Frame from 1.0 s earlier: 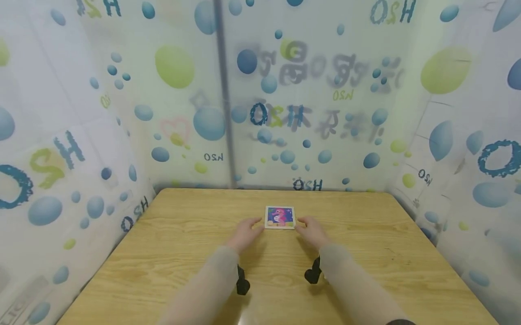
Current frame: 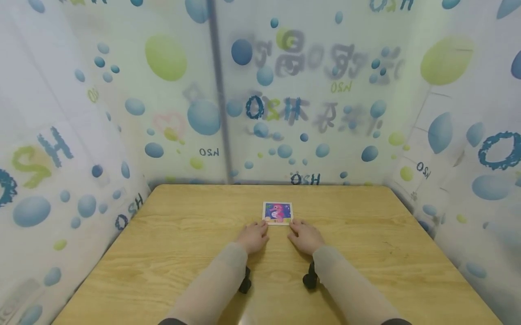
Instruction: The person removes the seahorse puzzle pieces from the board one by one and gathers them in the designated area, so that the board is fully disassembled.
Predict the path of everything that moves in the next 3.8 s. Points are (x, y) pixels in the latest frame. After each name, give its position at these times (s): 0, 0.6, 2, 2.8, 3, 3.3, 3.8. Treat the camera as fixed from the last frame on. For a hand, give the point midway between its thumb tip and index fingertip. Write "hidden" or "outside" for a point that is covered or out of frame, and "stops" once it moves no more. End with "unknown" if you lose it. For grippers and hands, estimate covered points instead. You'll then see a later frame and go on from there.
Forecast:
seahorse puzzle board: (278, 213) (276, 219) (275, 241) (276, 247) stops
blue puzzle piece: (269, 208) (267, 213) (266, 233) (265, 239) stops
pink seahorse head puzzle piece: (278, 208) (276, 213) (275, 233) (274, 238) stops
left hand: (264, 231) (262, 240) (260, 270) (260, 277) (265, 272) (271, 275) (272, 275)

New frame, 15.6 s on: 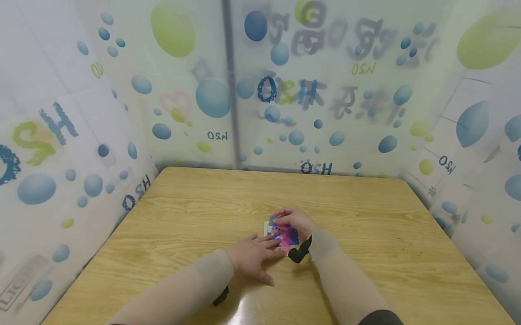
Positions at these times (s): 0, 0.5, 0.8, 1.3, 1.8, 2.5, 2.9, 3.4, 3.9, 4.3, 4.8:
blue puzzle piece: (274, 222) (290, 213) (308, 212) (323, 214) (328, 216) stops
right hand: (269, 219) (284, 212) (303, 210) (317, 212) (323, 214) (316, 210) (289, 214) (271, 228) stops

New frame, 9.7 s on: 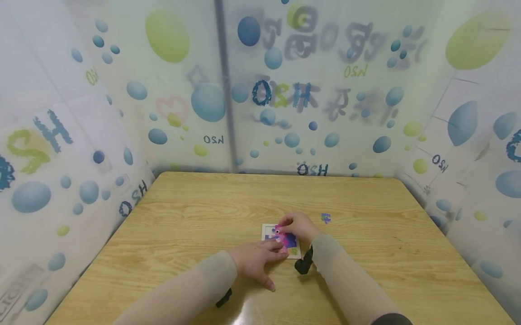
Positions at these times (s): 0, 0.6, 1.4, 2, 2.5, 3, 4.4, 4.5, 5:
pink seahorse head puzzle piece: (280, 230) (282, 227) (323, 216) (343, 216) (343, 218) (343, 218) (349, 219) stops
right hand: (274, 229) (278, 223) (320, 213) (339, 213) (338, 217) (339, 218) (307, 211) (301, 213) (283, 226)

